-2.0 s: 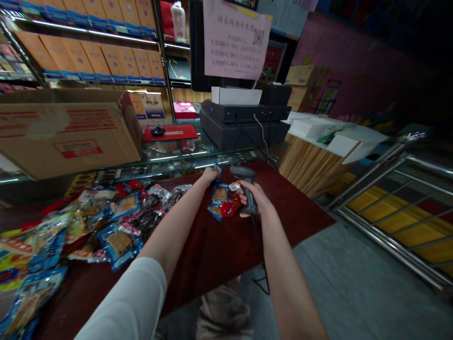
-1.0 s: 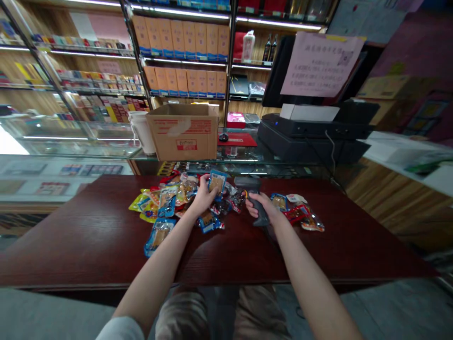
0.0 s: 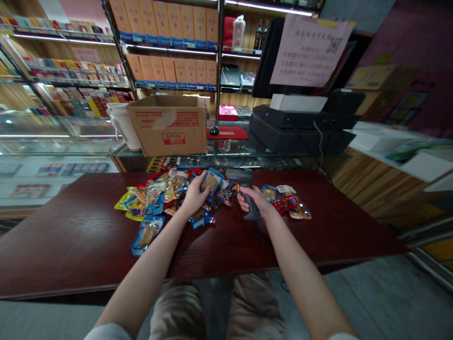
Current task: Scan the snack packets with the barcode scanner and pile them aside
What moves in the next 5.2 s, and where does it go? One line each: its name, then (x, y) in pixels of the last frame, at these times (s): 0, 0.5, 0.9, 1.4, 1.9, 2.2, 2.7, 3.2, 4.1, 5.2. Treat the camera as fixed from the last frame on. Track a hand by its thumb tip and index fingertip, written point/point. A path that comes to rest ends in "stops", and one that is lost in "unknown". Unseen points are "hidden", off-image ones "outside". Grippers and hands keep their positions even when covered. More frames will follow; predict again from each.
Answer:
gray handheld barcode scanner: (246, 190) (320, 196) (319, 202) (319, 204) (259, 193) (238, 195) (249, 195) (316, 200) (307, 207) (304, 213)
blue-edged snack packet: (211, 182) (199, 178) (190, 183) stops
blue-edged snack packet: (269, 194) (269, 194) (271, 192) (266, 179) (220, 168) (203, 178) (204, 176) (212, 188) stops
blue-edged snack packet: (271, 204) (271, 204) (271, 204) (271, 204) (271, 204) (271, 204) (271, 204) (273, 201) (260, 187) (256, 182)
left hand: (209, 186)/(207, 170) (215, 183)/(213, 174) (276, 196)/(264, 191) (269, 187)/(261, 175) (217, 170)/(214, 161) (199, 173)/(197, 165) (202, 179)/(198, 166) (270, 206)/(262, 195) (251, 185)/(251, 187) (245, 183)/(242, 176)
right hand: (240, 188)/(237, 189) (311, 190)/(306, 192) (314, 197)/(308, 198) (314, 198)/(306, 199) (253, 188)/(248, 190) (231, 191)/(232, 196) (243, 192)/(240, 194) (308, 194)/(303, 196) (303, 203)/(295, 203) (298, 209)/(291, 210)

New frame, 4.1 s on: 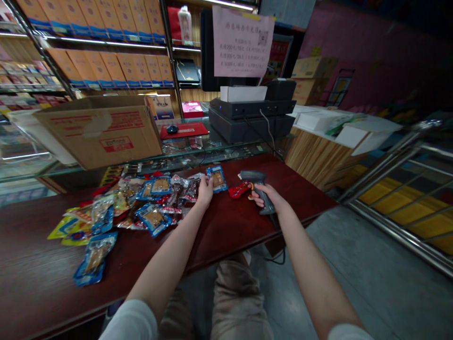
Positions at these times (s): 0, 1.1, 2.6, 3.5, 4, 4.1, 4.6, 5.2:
gray handheld barcode scanner: (258, 188) (257, 194) (265, 190) (263, 192) (266, 191) (269, 188) (278, 185) (275, 185)
blue-edged snack packet: (217, 178) (207, 174) (184, 186) stops
red snack packet: (238, 190) (238, 190) (227, 175) (233, 180) (200, 175) (195, 176) stops
left hand: (213, 178)/(213, 180) (204, 178)/(201, 172) (221, 185)/(223, 181) (220, 187)/(228, 188) (204, 179)/(206, 178) (196, 179)/(198, 179) (229, 184)/(219, 177) (239, 186)/(235, 184)
right hand: (254, 185)/(250, 186) (252, 192)/(248, 194) (260, 186)/(258, 189) (258, 188)/(257, 192) (261, 186)/(259, 190) (265, 183)/(263, 186) (276, 179)/(274, 182) (272, 181)/(269, 182)

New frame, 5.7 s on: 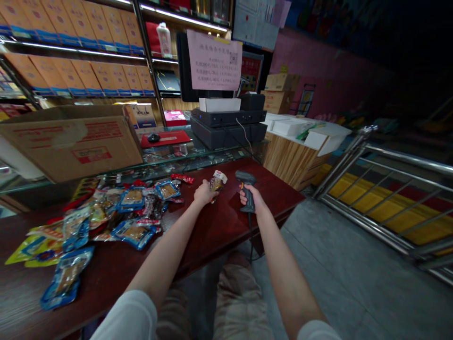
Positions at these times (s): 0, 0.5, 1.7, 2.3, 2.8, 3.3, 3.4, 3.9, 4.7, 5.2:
gray handheld barcode scanner: (247, 188) (244, 190) (242, 193) (174, 204) (109, 221) (122, 210) (118, 211) (119, 212) (123, 211) (120, 209)
clear snack packet with white top: (217, 183) (211, 178) (175, 189) (153, 212) (153, 212) (166, 213) (168, 213) (169, 183) (160, 184) (198, 173)
left hand: (218, 194)/(209, 187) (210, 191)/(207, 188) (189, 197)/(188, 189) (170, 198)/(180, 199) (101, 214)/(130, 216) (111, 202)/(144, 206) (108, 204)/(141, 208) (109, 205)/(135, 214) (117, 208)/(138, 212) (108, 205)/(139, 208)
right hand: (244, 185)/(241, 186) (241, 189)/(236, 191) (238, 190)/(234, 191) (176, 205)/(181, 199) (183, 198)/(198, 188) unknown

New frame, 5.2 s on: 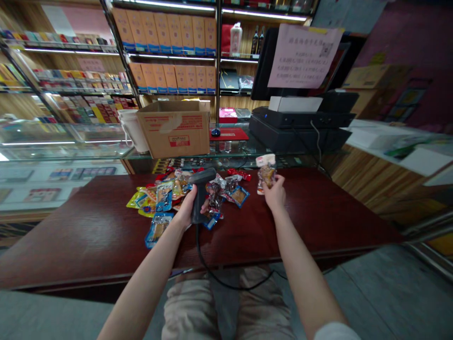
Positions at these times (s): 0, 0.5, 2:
gray handheld barcode scanner: (200, 190) (199, 189) (213, 198)
blue-edged snack packet: (239, 195) (239, 195) (253, 178)
clear snack packet with white top: (266, 173) (290, 191) (290, 191)
left hand: (196, 184)/(211, 193) (197, 185)/(211, 189) (212, 196)/(218, 196)
right hand: (263, 184)/(272, 178) (246, 192)/(254, 187) (256, 180)/(256, 169)

